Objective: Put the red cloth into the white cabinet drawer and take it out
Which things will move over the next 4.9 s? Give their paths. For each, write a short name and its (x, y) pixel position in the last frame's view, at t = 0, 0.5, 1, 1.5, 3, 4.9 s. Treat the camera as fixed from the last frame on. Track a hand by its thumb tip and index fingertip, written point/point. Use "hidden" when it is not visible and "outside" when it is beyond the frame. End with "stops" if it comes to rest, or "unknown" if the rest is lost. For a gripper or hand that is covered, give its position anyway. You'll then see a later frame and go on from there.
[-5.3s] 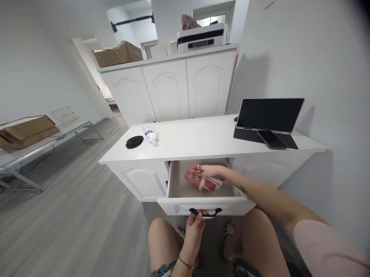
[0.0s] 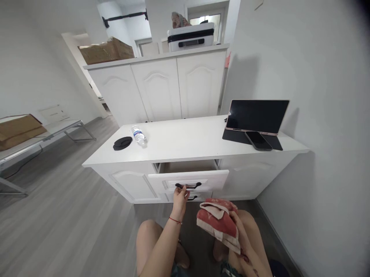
red cloth with pale trim: hidden hidden hidden (202, 259) (212, 206) hidden
white drawer with black handle: (190, 198) (190, 198) (190, 198) (190, 198) (190, 198) (187, 221)
white drawer with black handle: (188, 182) (187, 171) stops
left hand: (187, 184)/(183, 188) (187, 173)/(181, 176) (185, 177)/(186, 179) (192, 260)/(192, 239) (186, 191)/(185, 189) (190, 224)/(193, 224)

